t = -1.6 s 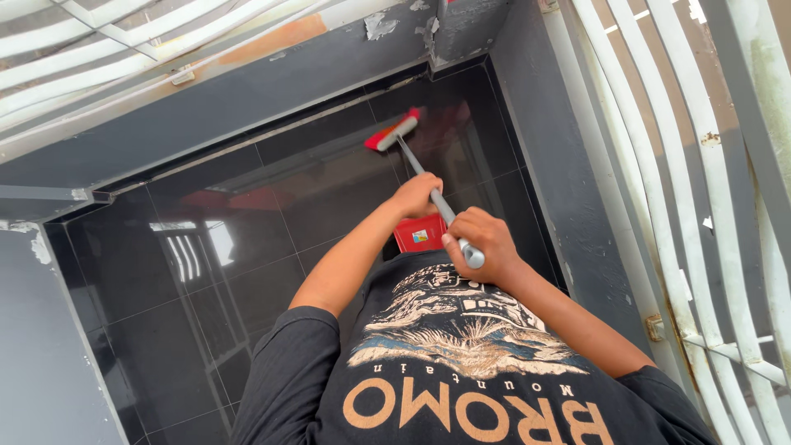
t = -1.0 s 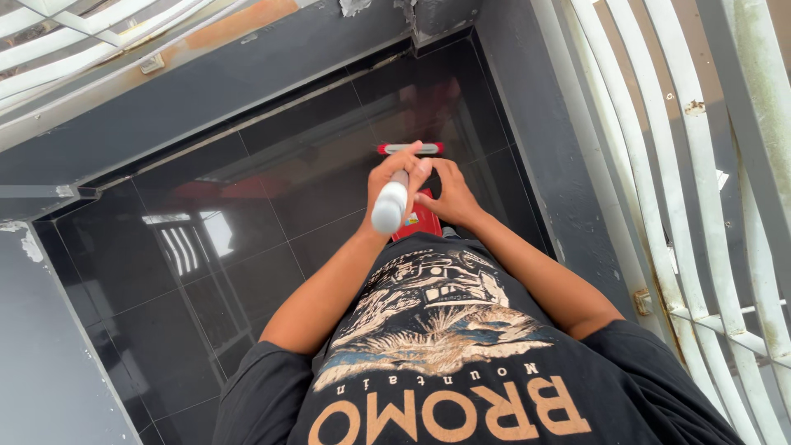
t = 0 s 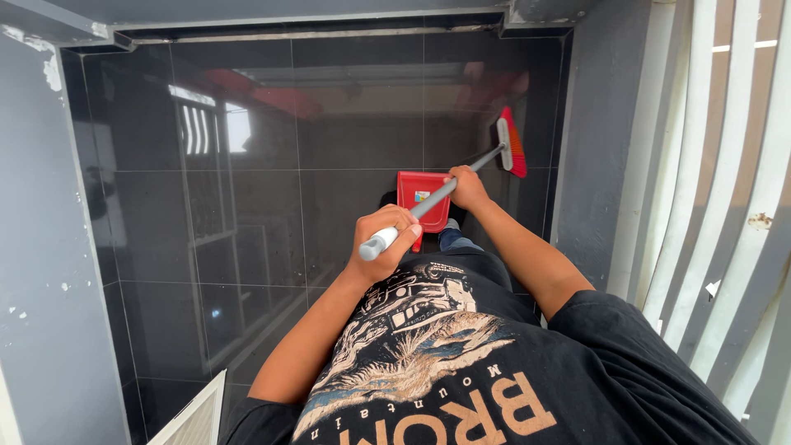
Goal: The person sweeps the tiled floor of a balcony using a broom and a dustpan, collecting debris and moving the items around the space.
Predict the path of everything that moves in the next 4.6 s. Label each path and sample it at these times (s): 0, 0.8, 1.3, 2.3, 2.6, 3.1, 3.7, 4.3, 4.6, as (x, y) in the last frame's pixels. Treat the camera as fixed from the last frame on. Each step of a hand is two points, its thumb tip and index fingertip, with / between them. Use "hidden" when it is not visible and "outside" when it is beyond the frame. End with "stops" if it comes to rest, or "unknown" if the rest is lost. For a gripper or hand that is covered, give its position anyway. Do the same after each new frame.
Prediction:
red broom with gray handle: (455, 183) (434, 155) (411, 189) (465, 143) (451, 162) (397, 170) (395, 220) (408, 212) (405, 245)
left hand: (419, 228)/(407, 239) (413, 217)/(403, 226) (386, 270)/(370, 291) (436, 212)/(430, 216) (450, 221)/(436, 233) (405, 264)/(387, 266) (410, 281)/(384, 291) (424, 282)/(402, 288) (443, 346)/(429, 325)
right hand: (442, 178)/(449, 178) (424, 158)/(430, 154) (409, 196)/(412, 191) (456, 137)/(469, 129) (439, 164)/(449, 161) (393, 170)/(400, 156) (403, 223)/(404, 215) (408, 203)/(411, 198) (407, 234)/(406, 225)

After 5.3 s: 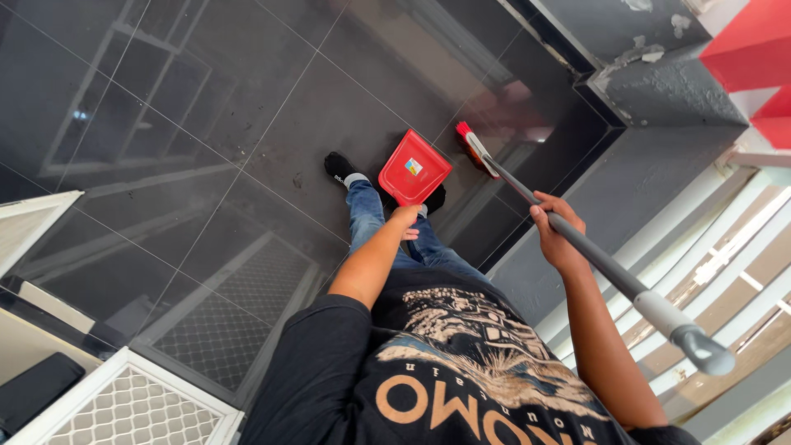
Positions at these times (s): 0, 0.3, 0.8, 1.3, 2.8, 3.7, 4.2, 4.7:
red broom with gray handle: (539, 205) (538, 204) (468, 172) (246, 163) outside outside outside outside
red long-handled dustpan: (414, 171) (410, 171) (350, 111) (168, 135) outside outside outside outside
left hand: (426, 203)/(418, 212) (420, 206)/(418, 205) (320, 227)/(316, 230) (212, 265)/(212, 269) outside outside outside outside
right hand: (534, 210)/(538, 212) (536, 203)/(537, 202) (454, 151)/(458, 163) (214, 152)/(232, 155) outside outside outside outside

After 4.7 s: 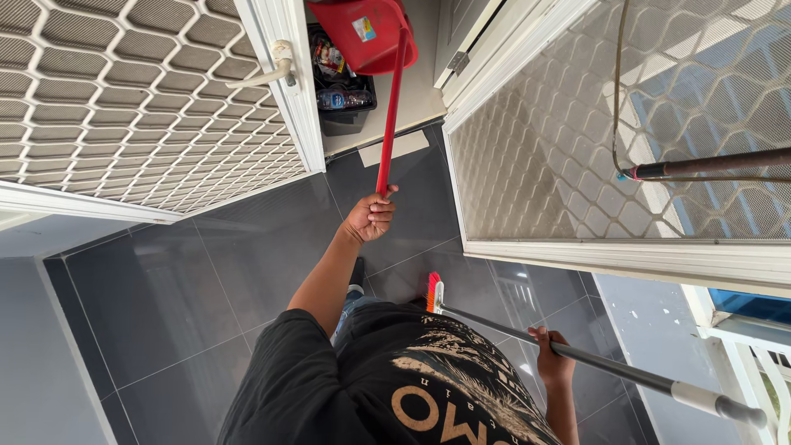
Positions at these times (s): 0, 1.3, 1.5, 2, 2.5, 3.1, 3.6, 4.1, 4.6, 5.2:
red broom with gray handle: (541, 342) (542, 346) (539, 348) (540, 348) (538, 344) (497, 302) (492, 311) (560, 394) (602, 443) (587, 436)
red long-handled dustpan: (367, 32) (377, 51) (375, 49) (369, 46) (377, 46) (418, 155) (412, 234) (439, 273) (481, 312) (490, 318)
left hand: (386, 202)/(392, 190) (394, 200)/(400, 191) (395, 201)/(398, 192) (394, 198)/(396, 190) (396, 200)/(398, 192) (423, 280)/(409, 278) (449, 301)/(440, 294) (505, 350)/(495, 341) (558, 374)/(559, 378) (577, 377)/(570, 383)
right hand: (540, 325)/(533, 334) (539, 328)/(531, 334) (537, 329)/(529, 334) (536, 331)/(529, 335) (533, 326)/(526, 332) (482, 289)/(485, 299) (479, 296)/(479, 305) (555, 378)/(550, 382) (602, 421)/(598, 423) (589, 417)/(582, 418)

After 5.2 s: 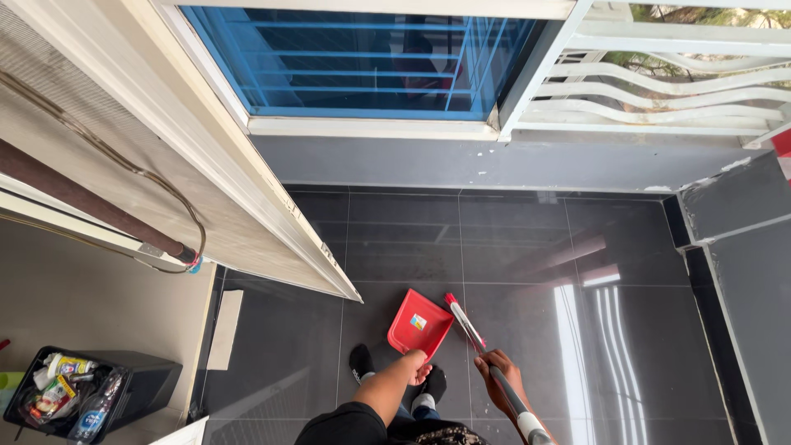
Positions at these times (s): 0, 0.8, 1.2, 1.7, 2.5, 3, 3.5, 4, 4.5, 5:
red broom with gray handle: (494, 371) (503, 368) (509, 366) (520, 344) (356, 276) (295, 269) (252, 216) (219, 172) (253, 201) (228, 196)
white lattice screen door with brown closer: (154, 179) (201, 225) (167, 264) (74, 333) outside stops
left hand: (436, 348)/(439, 357) (357, 289)/(350, 273) (330, 331)/(331, 315) (254, 412)/(266, 387) (349, 298)/(335, 259) (307, 273)/(308, 276) (266, 234)/(273, 233) (242, 187)/(241, 183) (281, 215)/(280, 215) (255, 216)/(252, 210)
right hand: (477, 358)/(480, 361) (484, 351)/(489, 357) (491, 354)/(494, 358) (508, 335)/(511, 339) (350, 280)/(352, 278) (272, 282)/(279, 259) (250, 190)/(254, 196) (233, 156)/(236, 166) (251, 184)/(257, 190) (235, 186)/(236, 191)

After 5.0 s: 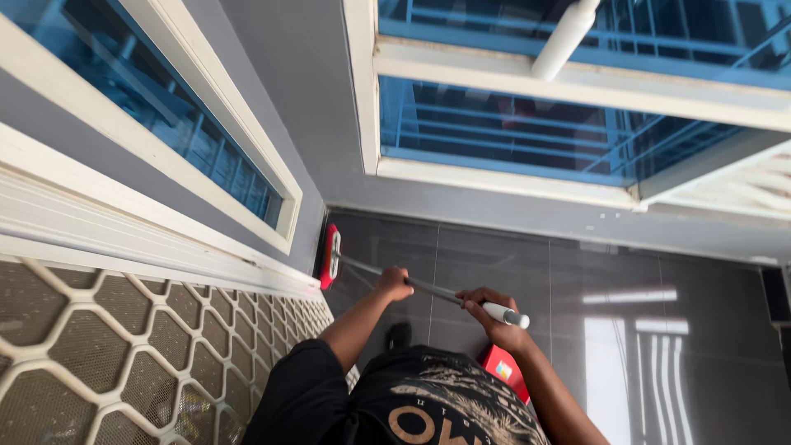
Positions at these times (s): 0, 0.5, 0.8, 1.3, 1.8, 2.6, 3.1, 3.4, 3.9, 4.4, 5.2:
red broom with gray handle: (414, 283) (466, 299) (415, 281) (493, 297) (464, 276) (435, 298) (472, 312) (461, 303) (457, 290) (490, 303) (509, 325)
left hand: (417, 291)/(409, 281) (466, 311)/(459, 306) (416, 294)/(411, 287) (499, 308)/(495, 304) (460, 285)/(458, 281) (439, 305)/(425, 303) (479, 320)/(466, 320) (455, 312)/(450, 312) (451, 303)/(448, 298) (477, 320)/(478, 311) (491, 338)/(489, 331)
right hand: (467, 304)/(467, 308) (532, 325)/(529, 330) (474, 320)/(474, 319) (539, 326)/(538, 320) (511, 320)/(513, 320) (494, 341)/(494, 341) (519, 361)/(521, 362) (522, 361)/(524, 359) (504, 343)/(506, 339) (542, 376)/(548, 370) (559, 392)/(559, 392)

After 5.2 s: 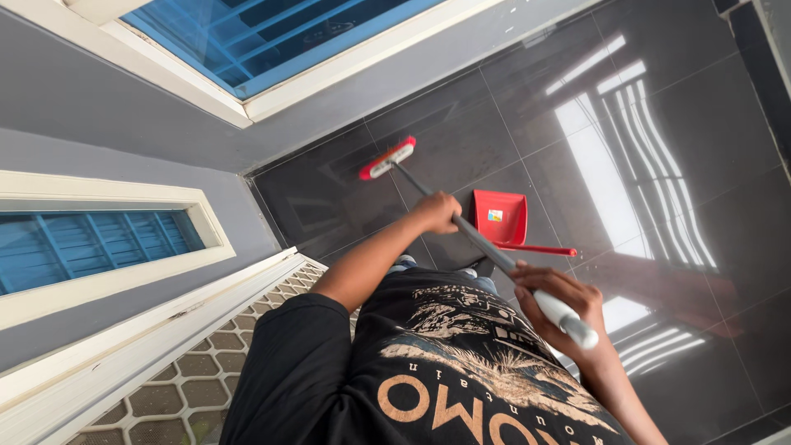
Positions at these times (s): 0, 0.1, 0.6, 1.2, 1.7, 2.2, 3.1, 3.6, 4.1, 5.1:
red broom with gray handle: (457, 220) (453, 201) (472, 236) (442, 210) (454, 234) (412, 240) (497, 267) (558, 220) (553, 218) (568, 226)
left hand: (456, 227)/(451, 220) (454, 214)/(451, 201) (480, 245)/(468, 240) (446, 211)/(440, 207) (460, 233)/(451, 235) (418, 235)/(410, 239) (479, 251)/(467, 254) (542, 213)/(537, 217) stops
right hand: (518, 287)/(518, 287) (509, 266)/(510, 264) (536, 299)/(536, 296) (510, 279)/(513, 291) (568, 315)/(564, 328) (489, 264)/(493, 277) (599, 310)/(601, 306) (694, 246)/(699, 260) (684, 248)/(698, 259) (699, 271)/(706, 266)

